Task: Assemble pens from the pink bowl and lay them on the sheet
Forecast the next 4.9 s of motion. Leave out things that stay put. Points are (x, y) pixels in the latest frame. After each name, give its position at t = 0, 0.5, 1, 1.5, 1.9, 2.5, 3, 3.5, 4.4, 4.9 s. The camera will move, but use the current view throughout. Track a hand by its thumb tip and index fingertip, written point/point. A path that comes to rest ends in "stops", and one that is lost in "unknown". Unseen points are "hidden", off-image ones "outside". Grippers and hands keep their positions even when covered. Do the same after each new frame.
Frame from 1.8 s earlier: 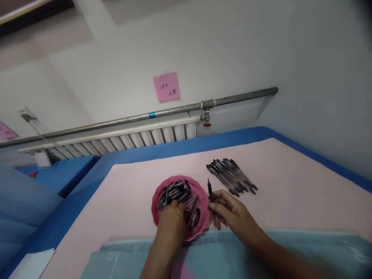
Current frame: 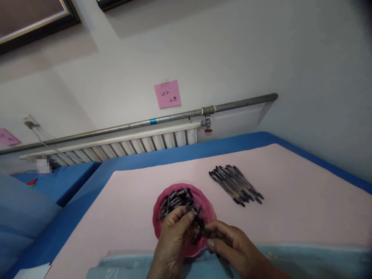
clear pen with black grip: (212, 242) (210, 238) (210, 239) (210, 241) (213, 232) (210, 236) (217, 224) (216, 226) (208, 232) (215, 220)
black and clear pen cap: hidden hidden hidden hidden hidden hidden (199, 227) (184, 209) (191, 214) (206, 197)
left hand: (195, 211)/(193, 212) (193, 208)/(194, 211) (196, 210)/(193, 215) (194, 210)/(193, 213) (195, 211)/(194, 214) (195, 209)/(192, 218) (199, 231)/(199, 233) (193, 214)/(188, 213) (196, 213)/(190, 214) (163, 202)/(164, 202)
right hand: (207, 238)/(203, 240) (206, 238)/(202, 240) (206, 239)/(202, 240) (205, 238)/(202, 241) (209, 230)/(205, 231) (207, 238)/(205, 241) (211, 220)/(208, 219) (211, 225)/(208, 225) (208, 239)/(204, 239) (210, 219)/(209, 218)

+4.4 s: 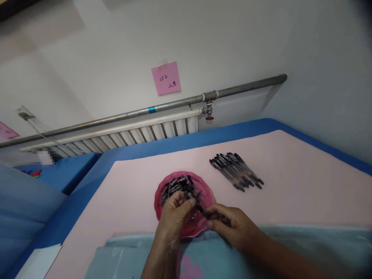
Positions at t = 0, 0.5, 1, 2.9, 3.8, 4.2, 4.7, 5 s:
clear pen with black grip: (208, 215) (216, 204) (218, 201) (225, 195) (234, 188) (233, 190) (229, 190) (228, 191)
black and clear pen cap: (191, 199) (206, 183) (208, 181) (217, 176) (255, 181) (254, 183) (247, 183) (245, 184)
left hand: (197, 198)/(191, 199) (164, 188)/(165, 189) (169, 203)/(174, 195) (187, 183)/(190, 181) (208, 199)/(201, 199) (206, 200)/(198, 202) (207, 200)/(201, 194) (201, 195)/(199, 210)
right hand: (208, 222)/(204, 222) (210, 204)/(209, 202) (212, 200)/(211, 200) (222, 193)/(221, 194) (227, 188)/(229, 186) (226, 191)/(227, 189) (222, 188)/(226, 192) (221, 189)/(223, 191)

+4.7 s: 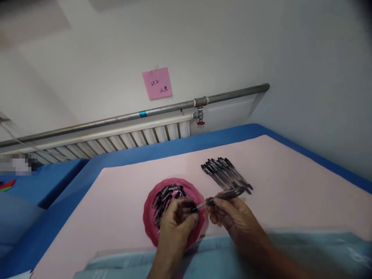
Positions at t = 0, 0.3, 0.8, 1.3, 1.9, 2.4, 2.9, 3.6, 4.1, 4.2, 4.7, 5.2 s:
clear pen with black grip: (219, 198) (218, 199) (217, 199) (214, 203) (216, 202) (217, 175) (235, 174) hidden hidden hidden hidden hidden
black and clear pen cap: (237, 191) (235, 192) (233, 191) (227, 189) (226, 186) (211, 158) (228, 164) hidden hidden hidden hidden hidden
left hand: (198, 211)/(192, 203) (191, 204)/(190, 221) (195, 210)/(193, 223) (205, 220)/(196, 229) (204, 224)/(204, 237) (178, 204)/(181, 208) (165, 205)/(169, 205) (169, 222)/(173, 219) (166, 210)/(168, 209) (169, 214)/(171, 212) (177, 219)/(181, 218) (177, 219)/(179, 221)
right hand: (213, 197)/(216, 201) (211, 198)/(214, 200) (213, 197)/(216, 198) (211, 198)/(214, 203) (211, 197)/(214, 202) (217, 186)/(215, 183) (234, 177)/(229, 174) (208, 218)/(193, 217) (207, 219)/(196, 225) (207, 219)/(197, 225) (205, 219)/(195, 225) (204, 221)/(198, 229)

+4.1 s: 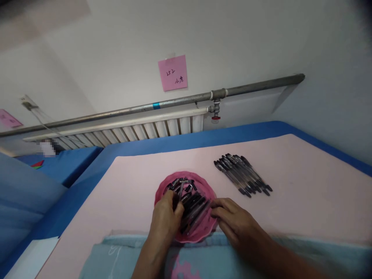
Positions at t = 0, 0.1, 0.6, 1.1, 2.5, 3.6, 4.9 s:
clear pen barrel with refill: hidden hidden hidden hidden (214, 211) (247, 191) (214, 208)
left hand: (177, 201)/(179, 201) (180, 205)/(182, 204) (188, 211)/(191, 210) (188, 212)/(189, 213) (215, 217)/(214, 216) (215, 219)/(222, 224) (209, 210)/(210, 203)
right hand: (220, 215)/(208, 219) (221, 215)/(209, 219) (218, 215)/(207, 219) (217, 216)/(209, 223) (209, 233)/(215, 238) (237, 196)/(238, 196) (216, 226)/(217, 231)

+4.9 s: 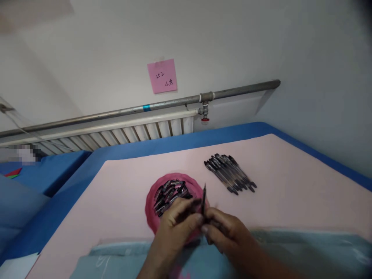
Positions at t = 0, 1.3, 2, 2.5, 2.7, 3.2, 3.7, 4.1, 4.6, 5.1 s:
clear pen barrel with refill: (203, 208) (208, 205) (209, 204) (229, 200) (231, 200) (233, 203) (228, 201) (226, 202) (222, 201) (223, 200)
left hand: (197, 211)/(199, 203) (179, 203)/(184, 201) (178, 205)/(185, 206) (190, 202)/(189, 200) (198, 206)/(196, 207) (200, 207)/(197, 209) (198, 203)/(203, 216) (201, 207)/(201, 220) (206, 211)/(201, 220) (199, 205)/(203, 224)
right hand: (205, 226)/(206, 230) (207, 216)/(210, 220) (207, 215)/(210, 219) (213, 206)/(215, 203) (216, 206)/(218, 202) (216, 209)/(216, 204) (213, 205)/(215, 204) (213, 205)/(214, 204) (212, 201)/(216, 205) (211, 200)/(216, 205)

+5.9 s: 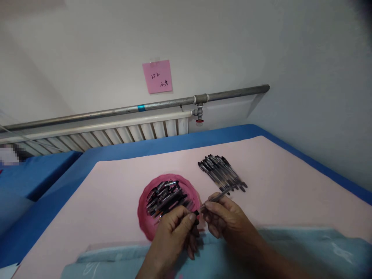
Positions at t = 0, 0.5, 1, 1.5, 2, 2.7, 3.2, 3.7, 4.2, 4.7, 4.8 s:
clear pen barrel with refill: (215, 200) (213, 201) (212, 199) (203, 206) (202, 206) (201, 206) (201, 206) (194, 215) stops
small black pen end plug: (196, 213) (196, 217) (206, 222) (215, 231) (214, 230) (213, 231) (214, 231) (213, 230) (211, 230) hidden hidden
left hand: (196, 210)/(195, 226) (198, 213)/(195, 228) (170, 197)/(170, 195) (153, 198)/(157, 196) (165, 216)/(175, 216) (174, 205)/(182, 204) (179, 202)/(179, 199) (167, 188)/(165, 186) (170, 190)/(169, 188) (179, 195)/(176, 193) (181, 196)/(178, 195)
right hand: (204, 200)/(209, 205) (203, 204)/(207, 208) (205, 198)/(206, 206) (200, 206)/(196, 212) (200, 206)/(197, 213) (198, 207)/(197, 214) (198, 207)/(198, 215) (192, 224)/(193, 230) (192, 227)/(193, 235) (193, 223)/(194, 235) (194, 222)/(196, 235)

